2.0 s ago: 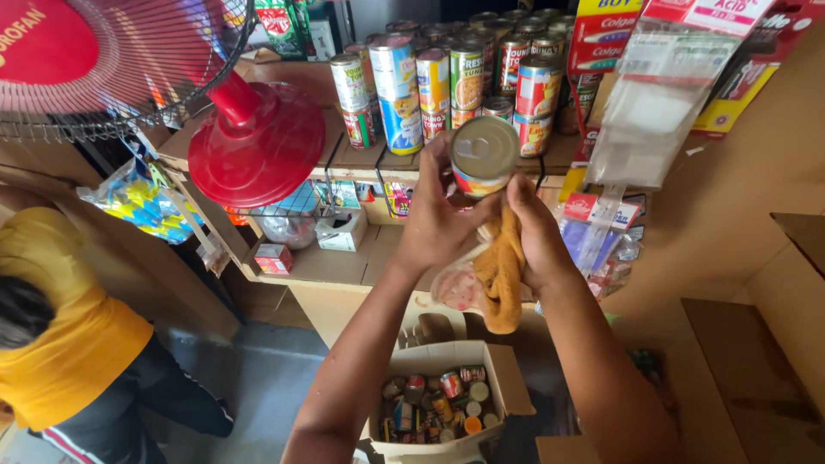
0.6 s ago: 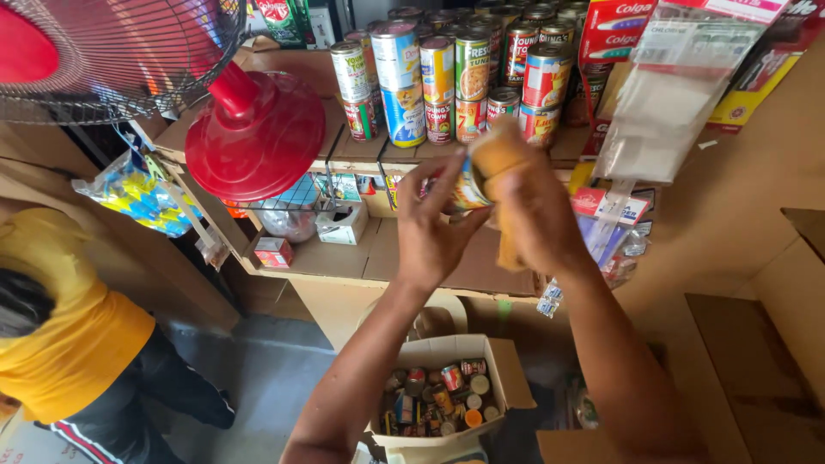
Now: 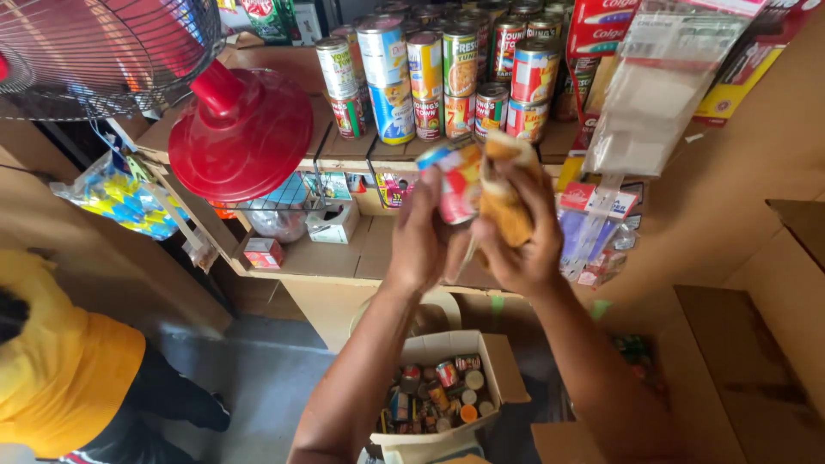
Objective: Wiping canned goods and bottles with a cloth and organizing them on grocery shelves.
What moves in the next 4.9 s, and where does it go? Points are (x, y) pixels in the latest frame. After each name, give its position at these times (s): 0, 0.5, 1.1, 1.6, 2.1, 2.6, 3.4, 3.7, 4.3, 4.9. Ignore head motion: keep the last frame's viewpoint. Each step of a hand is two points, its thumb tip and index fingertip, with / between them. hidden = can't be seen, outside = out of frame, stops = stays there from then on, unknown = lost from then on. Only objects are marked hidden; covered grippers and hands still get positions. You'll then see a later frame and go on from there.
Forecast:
orange cloth: (505, 196) (506, 211) (486, 219) (524, 217) (553, 145) (538, 153) (516, 187) (484, 252) (456, 372) (462, 356)
red and blue labeled can: (452, 180) (437, 173) (389, 128) (481, 105) (498, 101) (493, 101) (522, 137) stops
left hand: (441, 177)/(462, 162) (465, 188)/(445, 164) (467, 176)/(427, 113) (524, 135)/(506, 86) (525, 145)/(519, 113) (514, 153)/(513, 120) (510, 174)/(516, 153) (459, 237)/(461, 223) (396, 395)/(396, 388) (427, 395)/(424, 386)
right hand: (482, 205)/(501, 166) (475, 206)/(515, 176) (481, 182)/(488, 169) (512, 140)/(544, 114) (538, 146)/(571, 128) (523, 142)/(554, 122) (512, 173)/(527, 151) (481, 236)/(489, 220) (466, 347)/(470, 346) (461, 349)/(470, 343)

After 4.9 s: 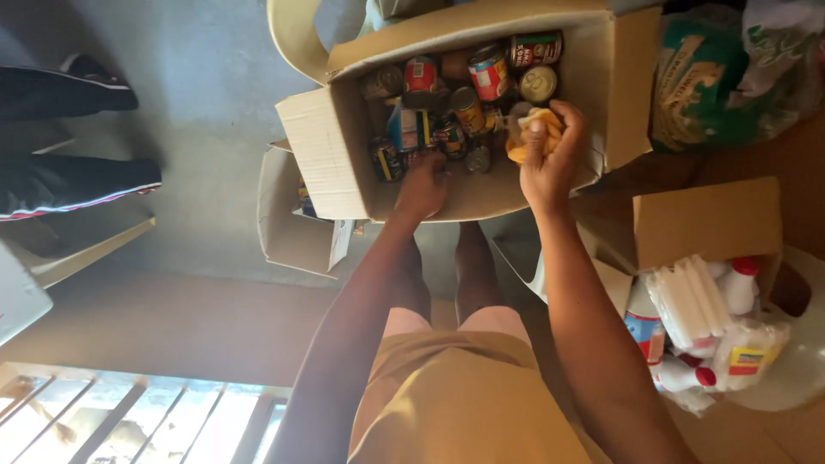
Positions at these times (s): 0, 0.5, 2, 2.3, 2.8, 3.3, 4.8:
orange cloth: (535, 135) (502, 142) hidden hidden hidden hidden hidden
left hand: (446, 173)/(439, 156) (486, 157)/(475, 130) unknown
right hand: (539, 123)/(558, 104) (491, 133)/(512, 113) unknown

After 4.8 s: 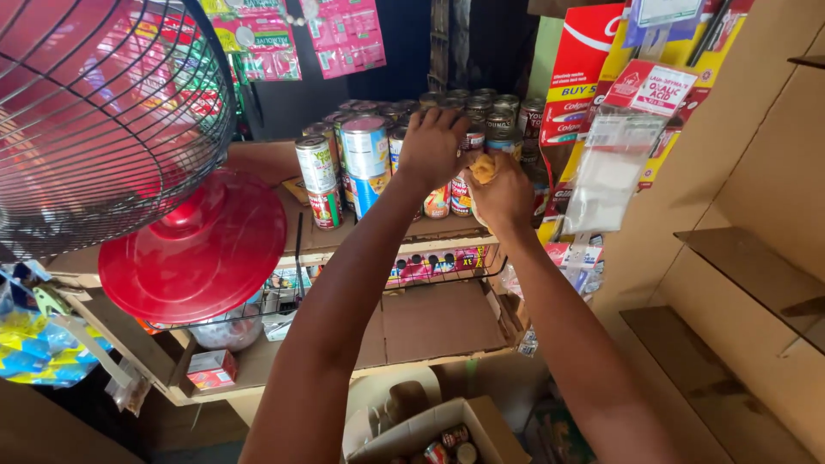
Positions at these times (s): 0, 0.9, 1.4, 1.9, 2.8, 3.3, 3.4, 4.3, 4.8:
orange cloth: (482, 171) (475, 276) (441, 437) outside outside outside outside outside outside
small dark red sardine can: (470, 142) (453, 176) hidden hidden hidden hidden hidden hidden hidden
left hand: (479, 155)/(467, 119) (450, 260)/(450, 253) (422, 420)/(424, 417) outside outside outside outside outside outside
right hand: (465, 172)/(489, 160) (461, 257)/(471, 246) (438, 426)/(452, 413) outside outside outside outside outside outside

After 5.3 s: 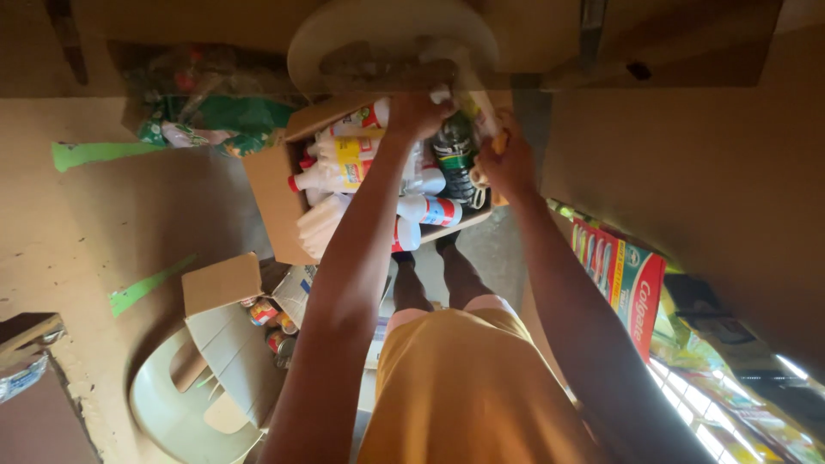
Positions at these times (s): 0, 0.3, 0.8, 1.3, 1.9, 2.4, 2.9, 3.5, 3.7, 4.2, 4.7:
orange cloth: (491, 165) (494, 184) (500, 196) (504, 194) (739, 337) hidden hidden hidden hidden (686, 402) (536, 350)
green bottle with white cap: (455, 150) (454, 172) (460, 183) (420, 217) (549, 206) (740, 103) hidden hidden hidden (535, 353) (453, 315)
pack of white candles: (480, 110) (454, 114) (458, 121) (379, 264) stops
left hand: (456, 104)/(449, 70) (462, 156)/(453, 133) (459, 200)/(456, 167) (384, 217)/(397, 170) outside/(538, 439) unknown
right hand: (486, 140)/(496, 120) (483, 155)/(482, 131) (492, 157)/(484, 148) (562, 192)/(501, 158) (677, 431)/(677, 178) unknown

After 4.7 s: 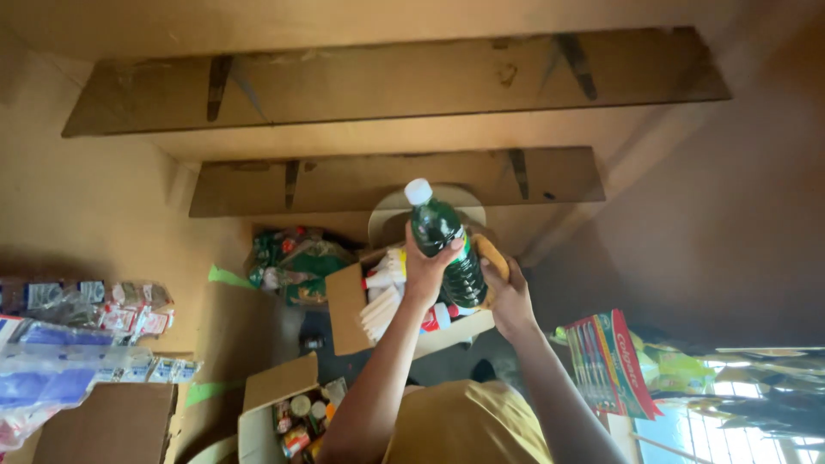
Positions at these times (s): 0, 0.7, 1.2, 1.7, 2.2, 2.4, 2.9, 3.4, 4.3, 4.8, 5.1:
orange cloth: (490, 262) (454, 307) (454, 314) (466, 303) (463, 301) (473, 315) (465, 298) (467, 306) (465, 304) (464, 313) (457, 318)
green bottle with white cap: (446, 247) (434, 298) (436, 295) (449, 294) (438, 286) (439, 282) (442, 274) (449, 278) (449, 280) (447, 287) (432, 292)
left hand: (461, 241)/(438, 221) (427, 276)/(436, 283) (444, 291)/(426, 287) (457, 299)/(433, 285) (448, 306)/(442, 287) (457, 311)/(441, 282) (457, 319)/(437, 283) (454, 312)/(440, 289) (456, 295)/(435, 276) (462, 294)/(435, 289) (447, 300)/(422, 294)
right hand: (486, 262)/(485, 250) (432, 327)/(452, 291) (444, 320)/(459, 308) (448, 317)/(464, 299) (456, 304)/(466, 292) (465, 308)/(478, 300) (453, 301)/(462, 286) (447, 305)/(471, 290) (455, 307)/(470, 292) (446, 318)/(458, 301) (440, 331)/(455, 308)

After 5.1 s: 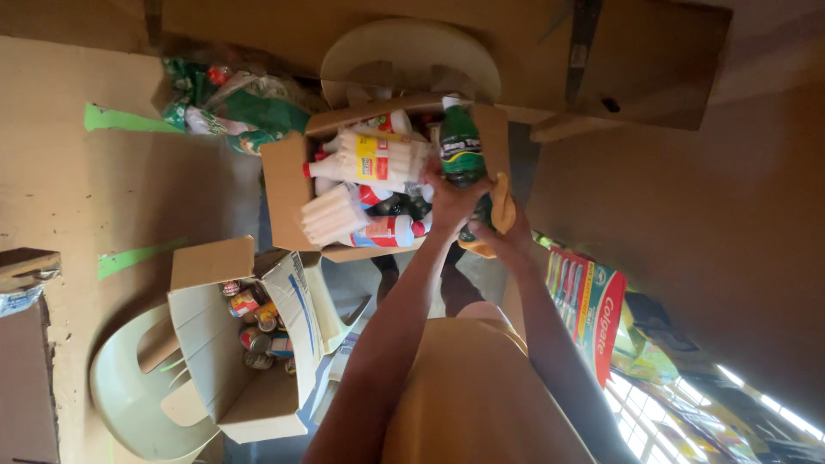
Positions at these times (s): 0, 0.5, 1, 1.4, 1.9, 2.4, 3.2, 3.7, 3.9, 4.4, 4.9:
orange cloth: (500, 209) (515, 230) (769, 203) outside hidden outside hidden hidden hidden hidden hidden
green bottle with white cap: (464, 165) (485, 186) (566, 177) (681, 337) (761, 311) hidden hidden hidden hidden hidden hidden
left hand: (490, 181)/(445, 166) (526, 217)/(464, 172) (558, 209)/(538, 123) (716, 415)/(673, 231) (757, 431)/(709, 193) unknown
right hand: (474, 226)/(496, 192) (514, 218)/(498, 197) (685, 306)/(771, 163) unknown

